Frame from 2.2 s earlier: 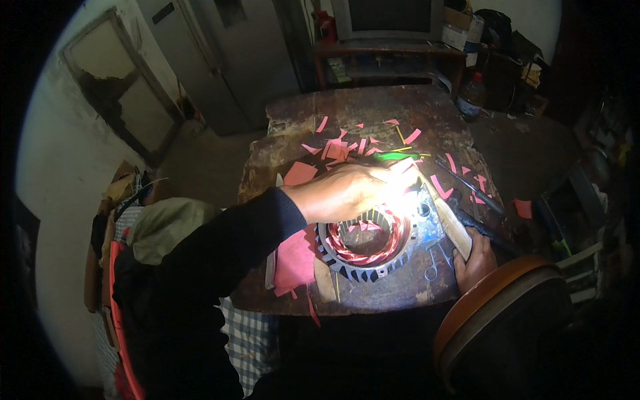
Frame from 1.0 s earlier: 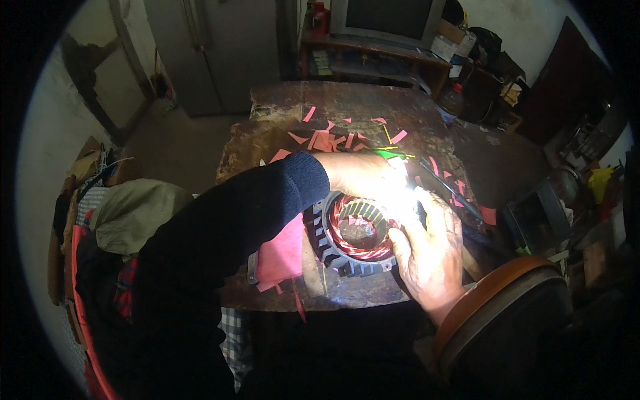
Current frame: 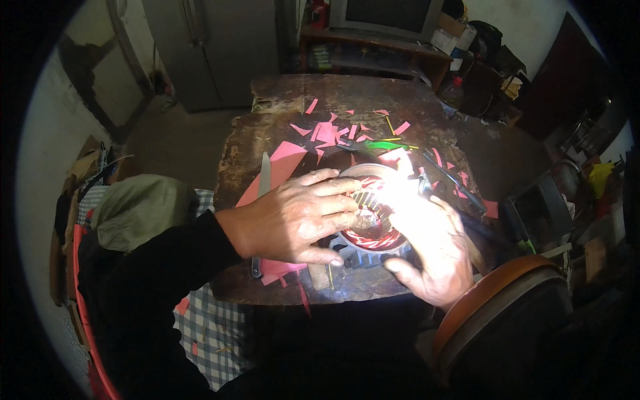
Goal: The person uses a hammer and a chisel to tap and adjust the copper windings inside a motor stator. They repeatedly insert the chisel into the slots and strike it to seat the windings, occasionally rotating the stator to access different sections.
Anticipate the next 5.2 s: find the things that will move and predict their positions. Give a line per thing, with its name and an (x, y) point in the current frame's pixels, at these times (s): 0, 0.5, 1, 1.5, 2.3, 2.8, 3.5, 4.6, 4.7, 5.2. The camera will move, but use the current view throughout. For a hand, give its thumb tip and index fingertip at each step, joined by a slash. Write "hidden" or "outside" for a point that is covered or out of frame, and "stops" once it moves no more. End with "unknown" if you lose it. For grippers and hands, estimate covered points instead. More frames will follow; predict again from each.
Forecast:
blue finned motor stator with copper windings: (372, 218) (371, 218) (372, 215) (370, 217) (374, 215) (370, 214) (381, 261) (393, 277) (392, 278) (404, 265)
left hand: (340, 257)/(357, 218) (343, 269)/(361, 236) (332, 264)/(355, 230) (303, 266)/(316, 232) (327, 227)/(316, 180) (336, 173)/(346, 167) (326, 251)/(330, 213) (342, 243)/(357, 254) (341, 243)/(356, 255) (341, 209)/(368, 214)
right hand: (390, 260)/(399, 223) (381, 271)/(382, 232) (372, 260)/(385, 233) (369, 238)/(359, 230) (404, 167)/(397, 157) (405, 171)/(396, 169) (446, 226)/(434, 205) (457, 237)/(430, 238) (457, 238)/(430, 238) (483, 224)/(460, 229)

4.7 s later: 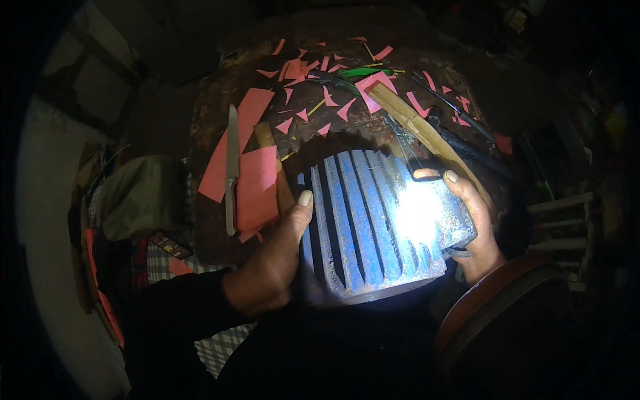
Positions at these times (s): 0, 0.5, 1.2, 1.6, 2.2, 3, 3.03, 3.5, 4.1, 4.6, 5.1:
blue finned motor stator with copper windings: (374, 226) (378, 211) (356, 152) (359, 164) stops
left hand: (302, 188)/(335, 199) (286, 147)/(337, 150) (291, 131)/(326, 88) (297, 123)/(320, 80) (357, 180)/(345, 173) (342, 171)/(343, 173) (343, 170)/(343, 171) (369, 147)/(366, 153) outside (358, 146)/(357, 140) (352, 183)/(343, 186)
right hand: (455, 173)/(421, 174) (485, 154)/(454, 161) (407, 201)/(424, 187) (425, 213)/(439, 190) (485, 216)/(480, 198) (457, 225)/(456, 221) (456, 225)/(454, 222) (447, 232)/(449, 228) (430, 238)/(435, 231) (418, 255)/(420, 250) (423, 249)/(424, 243)

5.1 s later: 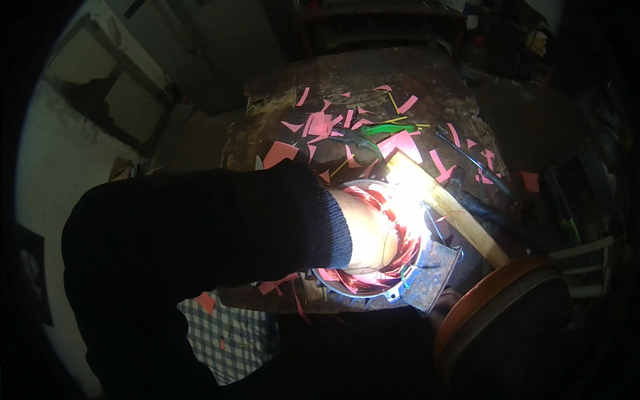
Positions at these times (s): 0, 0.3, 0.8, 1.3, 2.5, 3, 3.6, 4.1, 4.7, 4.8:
left hand: (366, 254)/(359, 252) (367, 259)/(364, 260) (244, 224)/(272, 213) (173, 94)/(194, 66) (399, 221)/(411, 203) (392, 206)/(407, 189) (282, 308)/(356, 228) (363, 257)/(368, 249) (291, 107)/(334, 122) (250, 61)/(311, 85)
right hand: (430, 313)/(431, 309) (435, 309)/(436, 305) (426, 311)/(429, 307) (415, 323)/(419, 318) (411, 324)/(414, 317) (414, 322)/(415, 316) (434, 322)/(433, 315) (440, 312)/(436, 304) (443, 308)/(439, 305) (443, 307)/(441, 305)

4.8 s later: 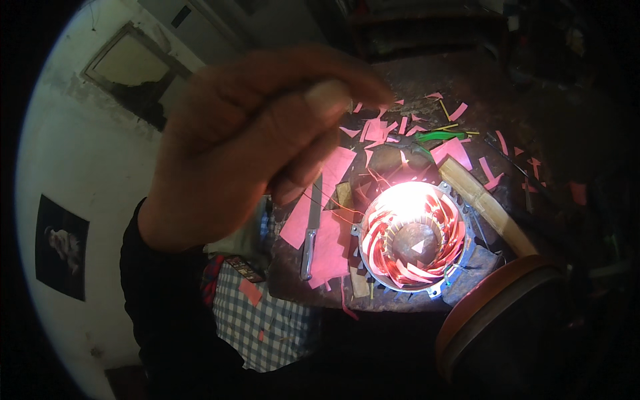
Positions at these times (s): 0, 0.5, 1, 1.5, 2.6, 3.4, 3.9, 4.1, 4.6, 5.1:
flat bamboo stick: (488, 206) (488, 206) (488, 206) (488, 206) (488, 206) (488, 206) (488, 206) (488, 206) (483, 226) (486, 223)
left hand: (319, 77)/(368, 96) (234, 101)/(253, 65) (399, 240)/(415, 205) (375, 172)/(389, 181) (336, 139)/(365, 169) (350, 260)/(373, 175) (428, 262)/(441, 263) (420, 231)/(425, 249) (387, 179)/(395, 208) (248, 102)/(280, 108)
right hand: (482, 319)/(480, 316) (481, 317)/(481, 314) (482, 314)/(483, 309) (482, 314)/(480, 312) (481, 315)/(481, 310) (482, 311)/(481, 309) (488, 331)/(490, 328) (500, 323)/(501, 320) (530, 261)/(538, 244) (532, 258)/(541, 246)

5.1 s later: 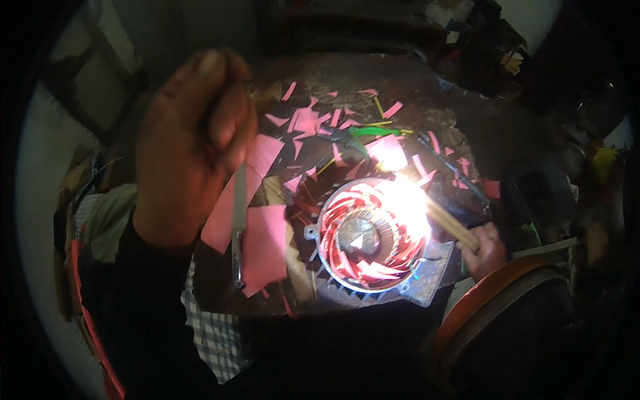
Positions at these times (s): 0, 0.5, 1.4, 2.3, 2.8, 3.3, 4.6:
flat bamboo stick: (444, 218) (590, 217) (556, 198) (516, 137) (513, 138) (539, 141) (569, 172)
left hand: (199, 62)/(239, 77) (318, 274)/(344, 179) (387, 259)/(418, 232) (399, 283)/(406, 243) (393, 292)/(406, 243) (378, 286)/(407, 244) (379, 294)/(403, 244)
right hand: (466, 245)/(473, 234) (559, 232)/(549, 206) (600, 160)/(574, 126) (472, 145)/(462, 91) (472, 161)/(456, 132) (486, 144)/(491, 112) (598, 149)/(586, 104)

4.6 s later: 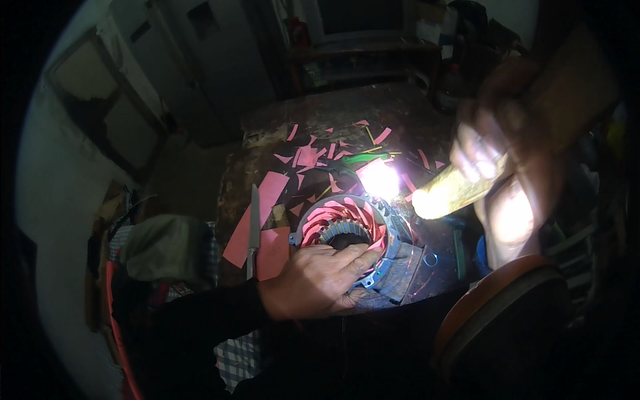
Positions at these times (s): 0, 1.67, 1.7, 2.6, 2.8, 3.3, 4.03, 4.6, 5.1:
blue finned motor stator with copper windings: (346, 242) (343, 241) (344, 241) (345, 245) (347, 242) (359, 247) (364, 247) stops
flat bamboo stick: (515, 145) (429, 169) (427, 169) (314, 126) (411, 102) (425, 110) (441, 223) (420, 107) (373, 92)
left hand: (362, 295)/(376, 248) (387, 281)/(367, 235) (386, 281)/(367, 236) (383, 283)/(368, 244) (360, 304)/(365, 249) (365, 225)/(369, 203) (374, 217)/(363, 201) (361, 229)/(347, 180) (341, 222)/(335, 205)
right hand: (509, 102)/(477, 65) (419, 91)/(416, 105) (415, 92)/(415, 108) (307, 187)/(298, 157) (371, 127)/(352, 124) (390, 117)/(370, 134) (361, 196)/(357, 198) (385, 128)/(377, 133) (336, 108)/(343, 119)

